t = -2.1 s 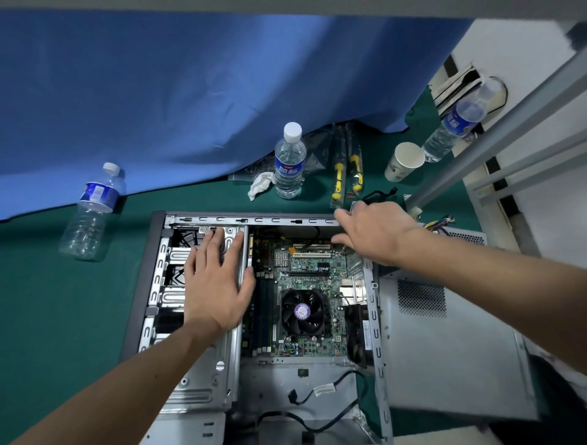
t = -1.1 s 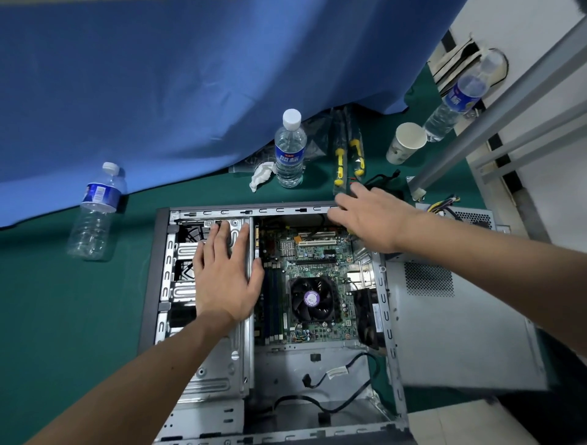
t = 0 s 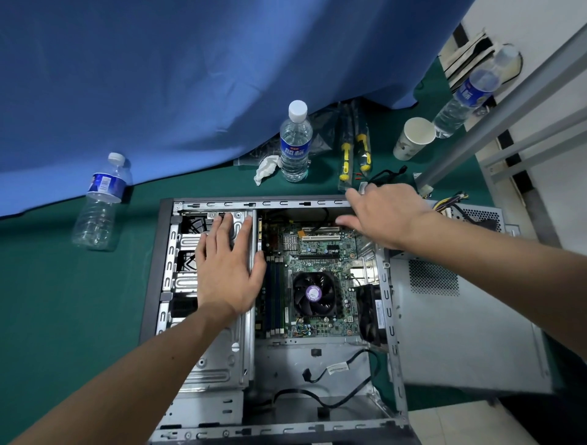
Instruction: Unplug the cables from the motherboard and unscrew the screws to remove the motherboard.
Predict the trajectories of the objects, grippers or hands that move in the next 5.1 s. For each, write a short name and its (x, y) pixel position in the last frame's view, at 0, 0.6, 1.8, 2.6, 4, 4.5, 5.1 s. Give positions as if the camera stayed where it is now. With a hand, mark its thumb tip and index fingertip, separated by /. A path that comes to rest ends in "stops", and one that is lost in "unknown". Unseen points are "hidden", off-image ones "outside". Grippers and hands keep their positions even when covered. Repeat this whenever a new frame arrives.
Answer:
green and yellow screwdriver: hidden (355, 226) (356, 222) (357, 223) (357, 219) (358, 220) (368, 219)
right hand: (340, 217)/(359, 198) (367, 219)/(346, 209) (366, 214)/(351, 204) (369, 221)/(351, 211) (354, 213)/(352, 200) (366, 215)/(352, 204) (376, 208)/(375, 199)

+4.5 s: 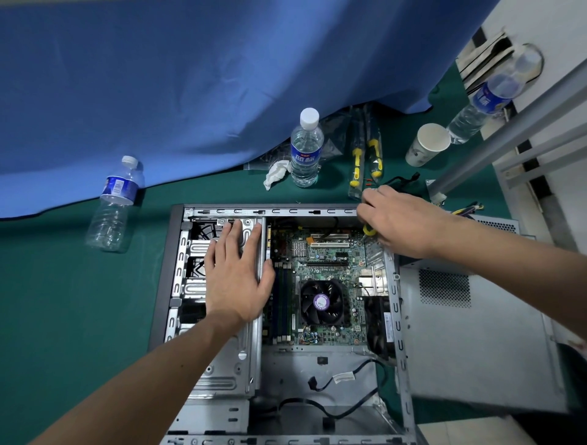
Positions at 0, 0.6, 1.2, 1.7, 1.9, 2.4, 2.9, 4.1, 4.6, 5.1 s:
green and yellow screwdriver: (369, 230) (379, 231) (375, 252) (362, 296) (378, 322) (398, 341) (415, 308) (405, 253) hidden hidden
left hand: (266, 258)/(253, 224) (268, 257)/(253, 224) (300, 260)/(292, 230) (291, 292)/(289, 309) (318, 319)/(322, 345) (375, 346)/(373, 375) (272, 304)/(251, 267) (268, 264)/(250, 232) (270, 252)/(256, 217) (269, 253)/(255, 217)
right hand: (377, 225)/(363, 214) (388, 221)/(387, 211) (409, 239)/(408, 237) (383, 335)/(364, 316) (335, 375)/(339, 346) (370, 362)/(373, 366) (406, 322)/(409, 336) (417, 244)/(415, 243) (354, 217)/(367, 223) (352, 220)/(362, 224)

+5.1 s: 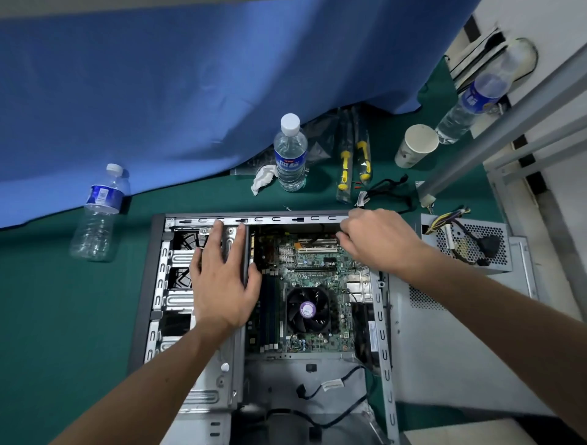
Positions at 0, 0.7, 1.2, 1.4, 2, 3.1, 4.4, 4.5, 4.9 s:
right hand: (334, 227)/(346, 231) (333, 229)/(345, 234) (332, 232)/(345, 235) (331, 235)/(344, 236) (345, 243)/(343, 243) (330, 246)/(344, 229) (337, 244)/(340, 229) (351, 250)/(332, 239) (343, 253)/(332, 239)

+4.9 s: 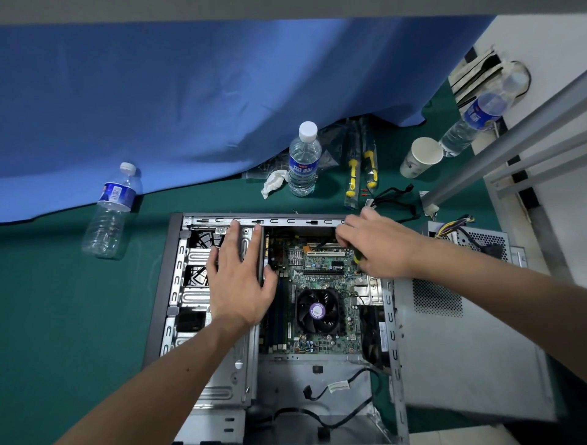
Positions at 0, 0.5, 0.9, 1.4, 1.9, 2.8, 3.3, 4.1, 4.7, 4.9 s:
green and yellow screwdriver: (357, 256) (360, 256) (363, 256) (361, 256) (361, 255) (360, 255) (359, 255) (382, 246) (407, 279) (407, 296)
left hand: (268, 264)/(254, 227) (268, 264)/(255, 227) (268, 265)/(254, 227) (268, 264)/(254, 227) (268, 264)/(254, 227) (269, 264)/(254, 227) (269, 264)/(254, 227) (270, 265)/(254, 226) (318, 281)/(320, 263) (315, 288)/(312, 289)
right hand: (356, 255)/(345, 242) (347, 250)/(354, 233) (348, 242)/(356, 231) (366, 248)/(344, 236) (356, 252)/(346, 232) (357, 244)/(348, 232) (356, 251)/(351, 235) (384, 229)/(388, 226) (441, 262)/(440, 266) (449, 289)/(446, 294)

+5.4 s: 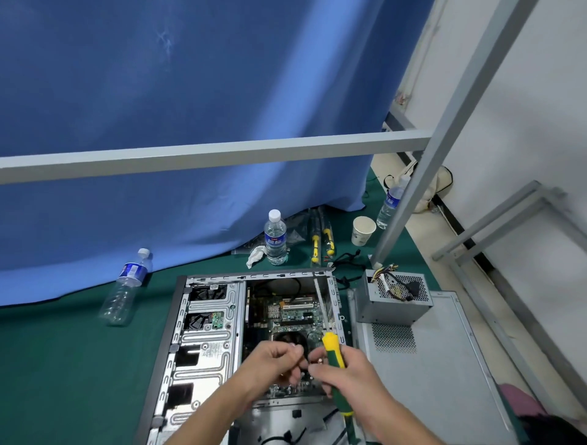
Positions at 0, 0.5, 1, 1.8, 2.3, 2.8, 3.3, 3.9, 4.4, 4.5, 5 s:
green and yellow screwdriver: (332, 345) (356, 349) (365, 351) (368, 331) (329, 355) (323, 354) (323, 354) hidden hidden hidden (324, 379)
left hand: (305, 350)/(305, 374) (296, 368)/(297, 371) (245, 353)/(230, 323) (244, 354)/(230, 323) (243, 354)/(229, 322) (242, 355)/(229, 323) (243, 355)/(229, 323) (244, 354)/(229, 322) (247, 353)/(229, 320) (251, 355)/(229, 320) (224, 442)/(235, 339)
right hand: (308, 376)/(310, 366) (341, 364)/(342, 371) (358, 365)/(360, 372) (364, 356)/(365, 329) (312, 342)/(325, 344) (307, 350)/(315, 350) (308, 352)/(318, 353) (316, 370)/(323, 367) (316, 372)/(319, 367) (334, 374)/(310, 370) (322, 373)/(314, 359)

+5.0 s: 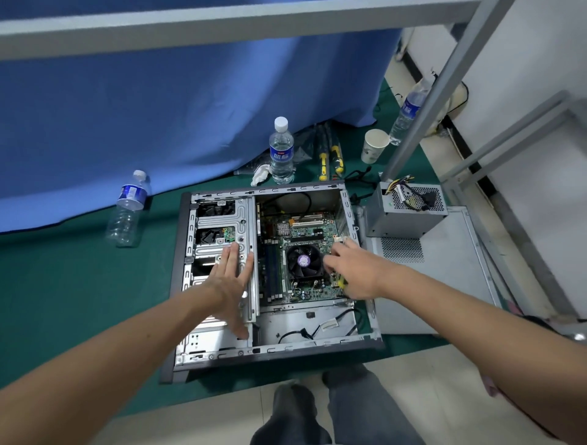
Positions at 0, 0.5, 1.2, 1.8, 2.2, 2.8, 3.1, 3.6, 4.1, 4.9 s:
right hand: (340, 276)/(330, 265) (323, 269)/(326, 260) (322, 270)/(323, 256) (333, 275)/(326, 257) (333, 272)/(328, 256) (340, 267)/(325, 259) (333, 265)/(324, 255) (339, 275)/(324, 259) (324, 269)/(325, 256) (337, 267)/(327, 258)

